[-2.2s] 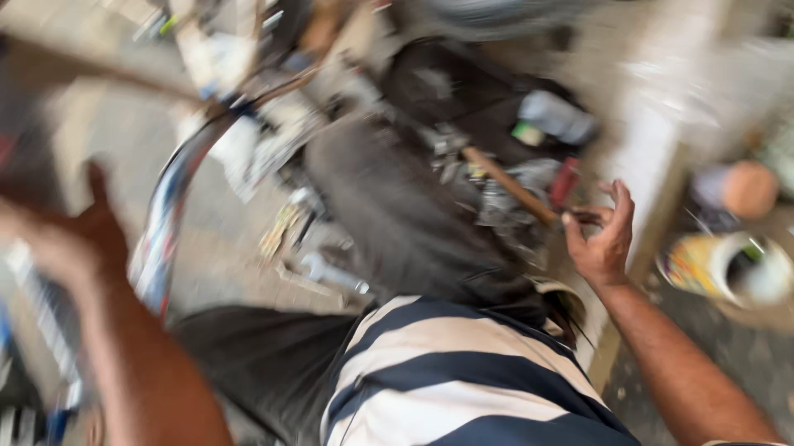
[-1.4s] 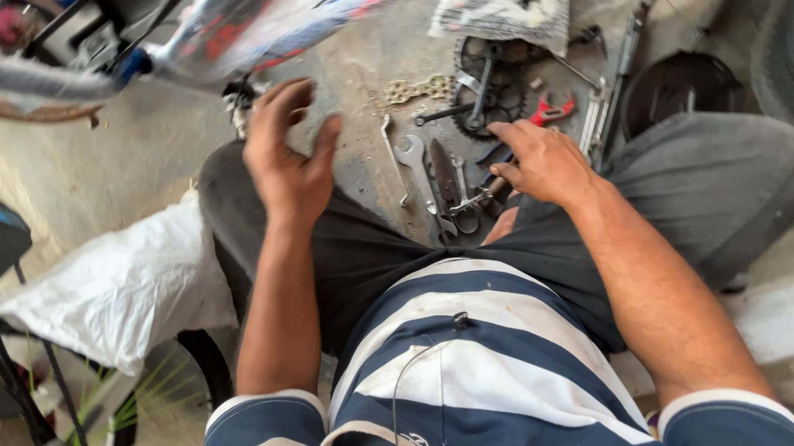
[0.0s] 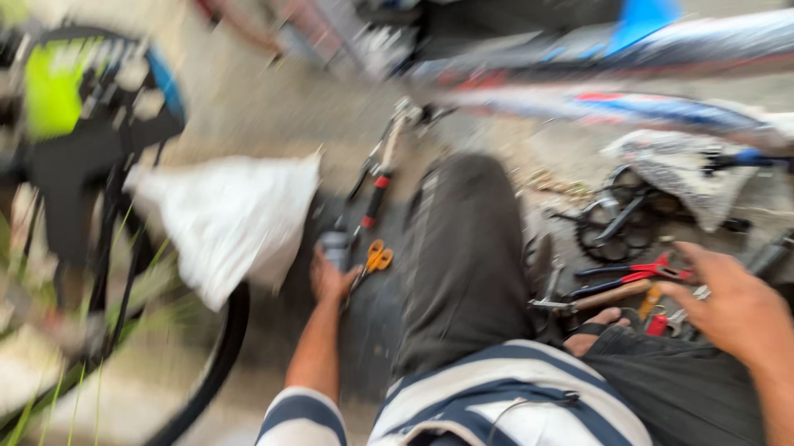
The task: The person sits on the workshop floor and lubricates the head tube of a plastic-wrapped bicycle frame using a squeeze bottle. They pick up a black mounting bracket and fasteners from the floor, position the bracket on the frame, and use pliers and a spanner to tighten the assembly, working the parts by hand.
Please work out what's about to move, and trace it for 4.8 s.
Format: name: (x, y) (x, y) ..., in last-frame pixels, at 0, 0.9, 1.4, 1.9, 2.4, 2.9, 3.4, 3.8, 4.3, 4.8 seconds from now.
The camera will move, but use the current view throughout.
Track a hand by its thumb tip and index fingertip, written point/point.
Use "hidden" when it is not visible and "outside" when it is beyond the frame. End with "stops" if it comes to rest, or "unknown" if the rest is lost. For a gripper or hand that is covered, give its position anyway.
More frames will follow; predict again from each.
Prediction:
dirty brown rag: hidden hidden hidden hidden hidden hidden hidden outside (537, 317) (527, 312)
left hand: (364, 262)/(313, 235) (377, 287)/(350, 262) (441, 294)/(430, 261) (424, 296)/(416, 268) (388, 297)/(378, 276) (390, 285)/(384, 268) (373, 129)/(368, 124) (583, 221)/(583, 195) (577, 225)/(576, 200) (583, 238)/(582, 208)
right hand: (664, 289)/(685, 246) (700, 383)/(732, 344) outside outside (563, 395)/(584, 389) (553, 393)/(569, 388) outside outside (541, 307)/(571, 293) (554, 316)/(571, 304)

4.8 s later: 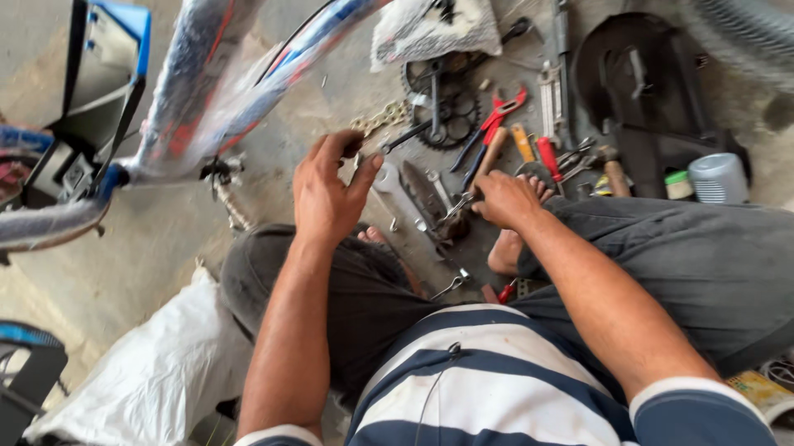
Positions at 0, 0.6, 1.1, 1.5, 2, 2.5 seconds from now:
flat black plastic guard: (670, 156) (670, 156) (670, 156) (670, 156) (670, 156) (637, 203)
long wooden-handled hammer: (617, 180) (617, 180) (617, 180) (617, 180) (607, 184) (583, 173)
left hand: (377, 157)/(357, 136) (369, 167)/(350, 146) (369, 156)/(350, 132) (358, 174)/(342, 152) (354, 217)/(344, 202) (386, 216)/(377, 200)
right hand: (473, 210)/(477, 189) (438, 218)/(431, 207) (417, 227)/(418, 202) (784, 175)/outside (610, 178)/(619, 179) (595, 236)/(596, 230)

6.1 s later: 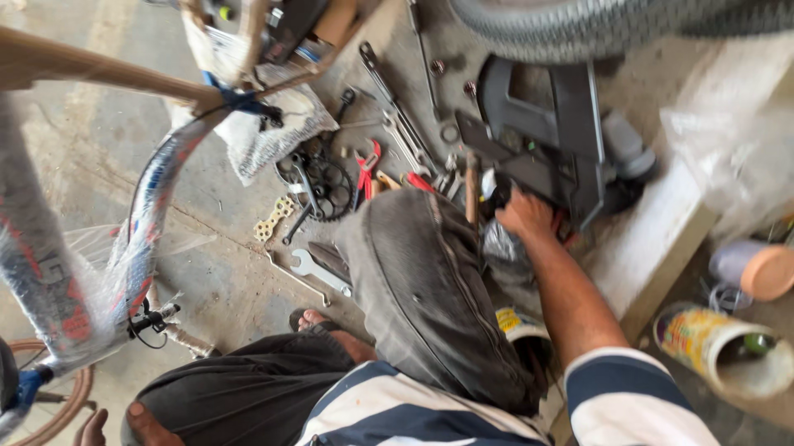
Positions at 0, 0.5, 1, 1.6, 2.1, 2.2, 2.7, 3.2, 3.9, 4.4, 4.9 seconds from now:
black ring-shaped bracket with two arms: hidden (495, 178) (579, 82) (239, 130) (249, 175) (257, 164) (251, 192) (243, 206) (221, 211) (210, 300) (198, 288)
rounded black chain guard: (540, 105) (516, 83) stops
right hand: (497, 210)/(513, 194) (509, 193)/(511, 194) (562, 99)/(553, 114) (246, 128)/(239, 117) (249, 143)/(238, 131) (252, 141)/(250, 134) (248, 161)/(248, 145) (240, 178)/(246, 159) (258, 212)/(255, 195) (200, 389)/(192, 366) unknown

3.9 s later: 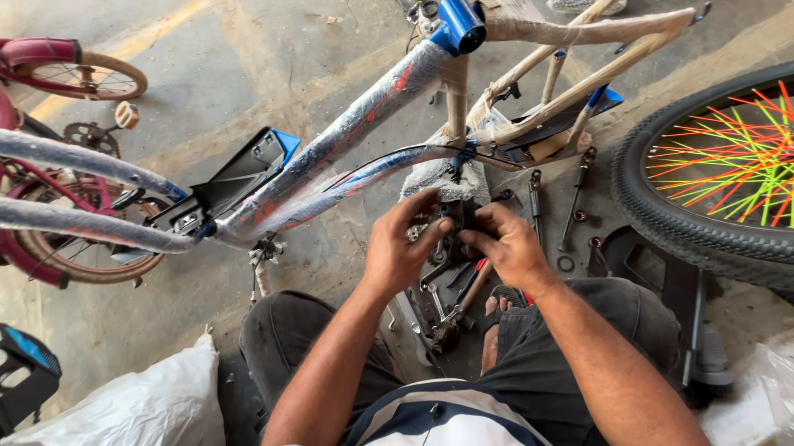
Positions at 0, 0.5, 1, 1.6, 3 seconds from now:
black ring-shaped bracket with two arms: (457, 219) (397, 268) (366, 256) (369, 244) (383, 242)
left hand: (444, 225)/(433, 194) (388, 220)/(401, 212) (359, 226)/(363, 210) (367, 224)/(368, 211) (384, 225)/(387, 217)
right hand: (467, 235)/(470, 223) (432, 314)/(443, 296) unknown

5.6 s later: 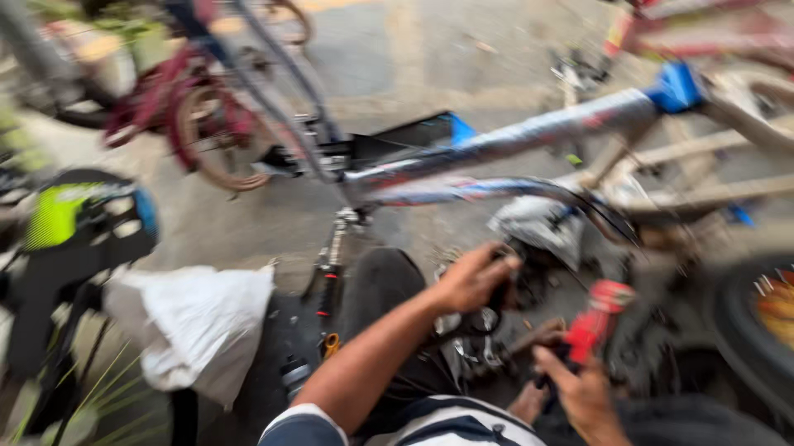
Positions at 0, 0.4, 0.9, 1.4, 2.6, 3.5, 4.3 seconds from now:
black ring-shaped bracket with two arms: (498, 295) (485, 336) (486, 345) (485, 346) (472, 347) (470, 349) (475, 296)
red adjustable pliers: (589, 328) (555, 315) (554, 311) (540, 313) (525, 318) (531, 323) (474, 348)
left hand: (509, 270)/(513, 267) (519, 279)/(522, 282) (533, 299)/(534, 291) (523, 293)/(524, 287) (500, 291)/(506, 291) (506, 303)/(512, 298) (472, 234)/(481, 241)
right hand: (548, 342)/(546, 334) (544, 335)/(573, 306) (547, 326)/(582, 301) (530, 328)/(560, 326) (511, 335)/(548, 319) (525, 340)/(555, 328) (492, 294)/(472, 296)

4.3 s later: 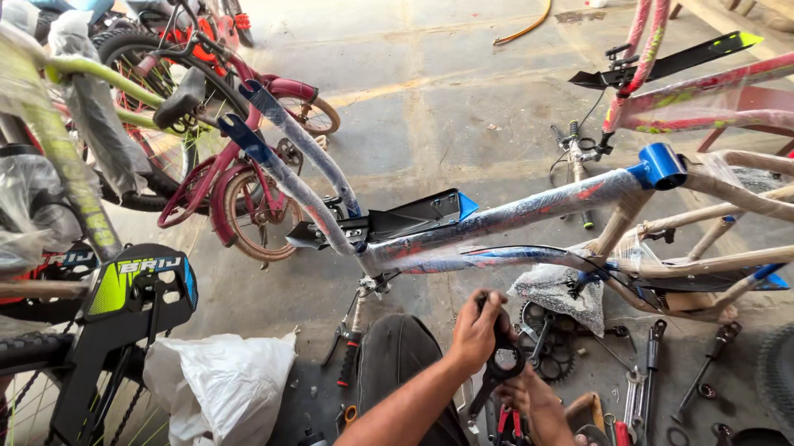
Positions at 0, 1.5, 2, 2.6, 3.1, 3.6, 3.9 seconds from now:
black ring-shaped bracket with two arms: (505, 359) (507, 304) (484, 294) (471, 289) (472, 291) (479, 294) (484, 298)
red adjustable pliers: (510, 419) (524, 411) (511, 417) (526, 380) (519, 373) (517, 375) (514, 382)
left hand: (496, 295)/(504, 302) (498, 297)/(498, 279) (480, 287)/(481, 274) (461, 270)/(470, 273) (462, 268)/(472, 272) (470, 270)/(480, 273) (479, 273)/(489, 278)
right hand: (522, 357)/(502, 361) (520, 367)/(508, 363) (495, 421)/(524, 417) (503, 385)/(506, 373) (514, 395)/(532, 370) (513, 397)/(530, 368) (511, 404)/(524, 374)

